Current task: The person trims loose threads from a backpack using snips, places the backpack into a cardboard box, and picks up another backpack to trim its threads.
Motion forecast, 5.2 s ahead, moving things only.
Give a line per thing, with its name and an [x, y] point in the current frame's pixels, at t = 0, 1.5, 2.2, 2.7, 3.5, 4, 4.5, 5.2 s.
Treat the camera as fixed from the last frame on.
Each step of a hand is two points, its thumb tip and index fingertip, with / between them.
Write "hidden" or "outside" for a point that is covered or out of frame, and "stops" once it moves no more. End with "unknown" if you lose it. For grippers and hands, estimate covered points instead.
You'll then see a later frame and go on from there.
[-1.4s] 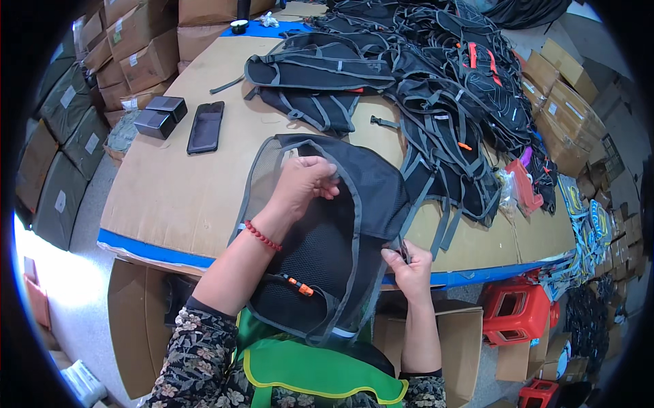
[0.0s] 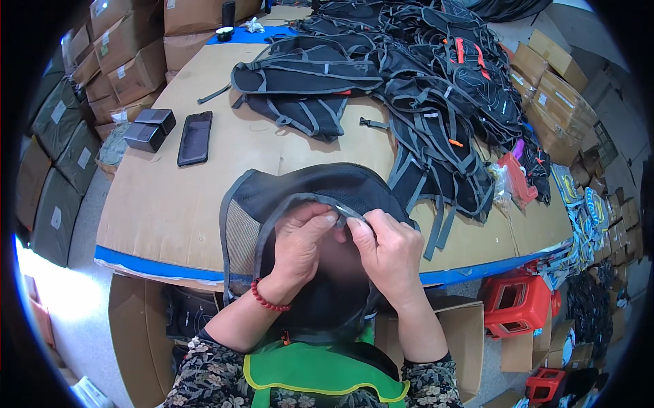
black backpack with grey trim: [317, 245] [314, 246] [320, 212] [309, 191] [317, 190] [322, 186] [323, 175] [328, 248]
metal thread snips: [349, 213] [395, 197] [428, 159] [376, 240] [380, 207] [391, 208] [416, 195] [446, 235]
left hand: [331, 217]/[338, 212] [217, 314]/[200, 300] [235, 264]/[241, 255] [216, 246]/[208, 214] [189, 236]/[187, 210] [260, 264]/[268, 230] [283, 243]/[288, 186] [339, 349]/[346, 325]
right hand: [351, 221]/[369, 232] [374, 203]/[394, 183] [400, 168]/[414, 147] [358, 238]/[357, 219] [365, 221]/[363, 213] [372, 217]/[368, 211] [399, 190]/[393, 186] [444, 234]/[428, 237]

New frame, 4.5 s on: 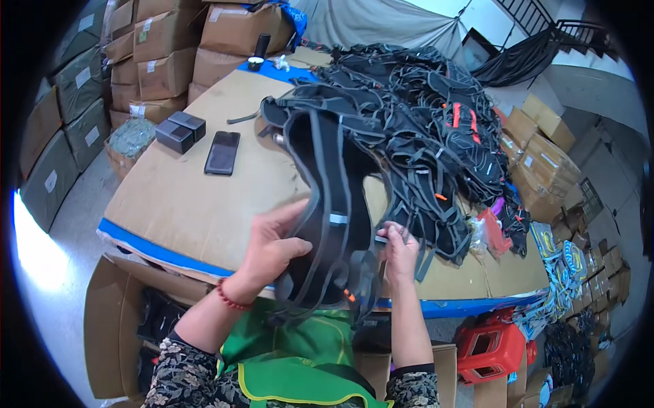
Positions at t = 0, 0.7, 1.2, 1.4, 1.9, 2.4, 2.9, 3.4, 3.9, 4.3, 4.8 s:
black backpack with grey trim: [329, 209] [326, 274] [319, 279] [333, 267] [131, 359] [153, 337] [176, 323] stops
metal thread snips: [405, 233] [427, 269] [382, 261] [360, 257] [294, 242] [314, 246] [314, 256] [377, 226] [372, 221] [378, 215] [417, 233]
black backpack with red side panels: [327, 105] [327, 105] [327, 105] [327, 105] [327, 105] [327, 105] [327, 105] [327, 105] [334, 124] [354, 79] [346, 127]
left hand: [310, 244]/[320, 203] [328, 355]/[336, 334] [259, 239]/[263, 233] [264, 276]/[278, 258] [120, 371]/[119, 363] [136, 338]/[139, 334] [156, 368]/[154, 372] [119, 185]/[113, 168] [271, 128]/[278, 121] [342, 38]/[334, 39] outside
right hand: [392, 227]/[387, 224] [425, 267]/[411, 270] [396, 274]/[405, 256] [428, 266]/[427, 236] [280, 257]/[274, 249] [298, 257]/[295, 250] [294, 269]/[291, 260] [367, 226]/[363, 225] [367, 221]/[365, 220] [371, 215]/[367, 216] [416, 228]/[406, 218]

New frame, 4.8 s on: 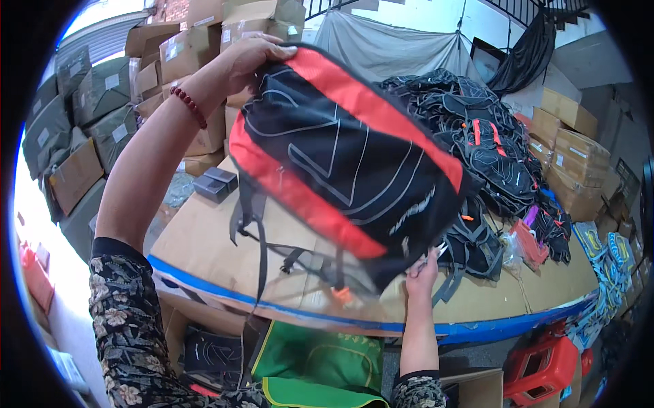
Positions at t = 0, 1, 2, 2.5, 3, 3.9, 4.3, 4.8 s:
metal thread snips: [437, 253] [408, 311] [363, 314] [362, 313] [365, 309] [376, 289] [378, 294] [367, 298]
black backpack with red side panels: [347, 163] [337, 272] [316, 290] [308, 288] stops
left hand: [295, 48]/[299, 55] [315, 301]/[326, 282] [317, 337]/[328, 329] [340, 334]/[334, 315] [353, 316]/[347, 313] [348, 320]/[342, 319] [365, 304]/[349, 304] [357, 302]/[349, 305]
right hand: [435, 248]/[425, 240] [393, 309]/[404, 296] [369, 325]/[375, 318] [361, 318]/[362, 310] [362, 312]/[362, 307] [368, 289]/[370, 286] [369, 296]/[371, 293] [365, 297]/[366, 294]

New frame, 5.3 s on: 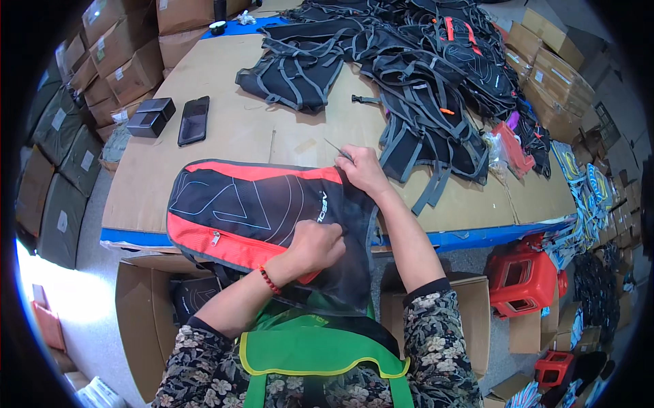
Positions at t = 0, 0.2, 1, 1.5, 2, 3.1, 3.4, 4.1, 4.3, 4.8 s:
metal thread snips: [340, 151] [361, 147] [372, 169] [380, 195] [363, 221] [267, 252] [277, 259] [278, 247] [290, 244] [365, 216]
black backpack with red side panels: [271, 216] [276, 219] [294, 212] [293, 197] [296, 195] [281, 202] [287, 209] [293, 211] stops
left hand: [341, 239]/[327, 242] [336, 171]/[327, 174] [340, 138]/[342, 143] [348, 127]/[345, 123] [345, 156]/[344, 147] [213, 262]/[213, 276] [241, 279]/[249, 279] [235, 271]/[248, 273] [231, 269]/[246, 272] [230, 282]/[246, 286]
right hand: [339, 160]/[342, 157] [351, 156]/[351, 158] [365, 170]/[364, 161] [372, 191]/[372, 186] [364, 217]/[362, 209] [267, 252]/[273, 239] [288, 261]/[288, 250] [285, 252]/[291, 244] [293, 249]/[293, 243] [369, 223]/[369, 217]

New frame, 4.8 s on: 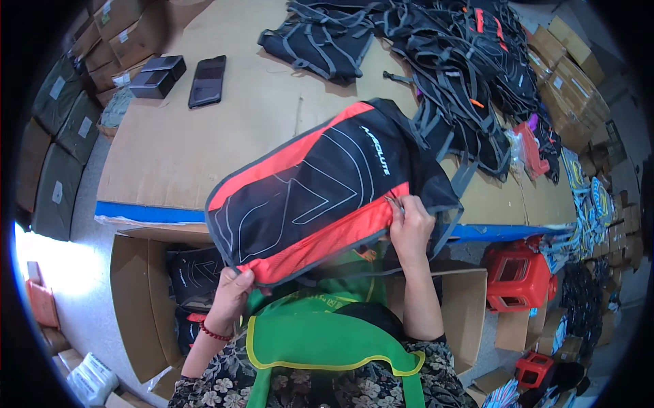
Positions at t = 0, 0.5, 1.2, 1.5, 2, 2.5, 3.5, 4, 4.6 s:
metal thread snips: [395, 201] [451, 159] [460, 173] [370, 199] [322, 233] [326, 248] [512, 112] [475, 195] [346, 209]
black backpack with red side panels: [322, 194] [341, 209] [346, 207] [340, 215] [355, 217] [357, 218] outside [325, 154] [319, 160]
left hand: [247, 266]/[262, 269] [261, 275]/[263, 279] [244, 258]/[252, 242] [241, 243]/[244, 231] [238, 243]/[242, 233] [218, 251]/[207, 235] unknown
right hand: [398, 209]/[400, 203] [439, 155]/[450, 147] [440, 167]/[445, 162] [375, 196]/[378, 195] [349, 226]/[352, 199] [351, 241]/[356, 214] [489, 94]/[479, 86] [460, 186]/[455, 184] [336, 206]/[334, 196]

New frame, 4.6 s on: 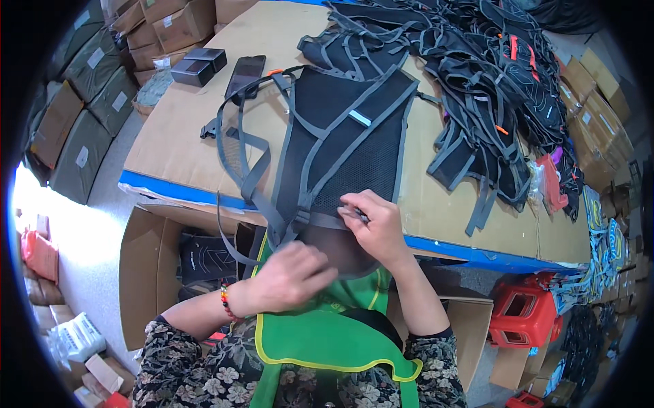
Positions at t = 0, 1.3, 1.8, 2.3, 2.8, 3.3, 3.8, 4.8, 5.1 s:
metal thread snips: [358, 213] [383, 202] [355, 221] [352, 221] [349, 222] [346, 218] [358, 216] [390, 197] [357, 209]
left hand: [315, 279]/[331, 266] [322, 216]/[323, 218] [329, 221]/[331, 223] [326, 223]/[328, 222] [324, 225]/[327, 224] [326, 226]/[328, 226] [325, 223]/[330, 221] [321, 219]/[323, 218] [320, 215]/[321, 209]
right hand: [348, 209]/[348, 199] [387, 201]/[368, 192] [352, 226]/[361, 223] [351, 227]/[363, 225] [349, 228]/[363, 220] [349, 226]/[361, 218] [343, 214]/[347, 213] [370, 197]/[369, 195] [341, 206]/[344, 207]

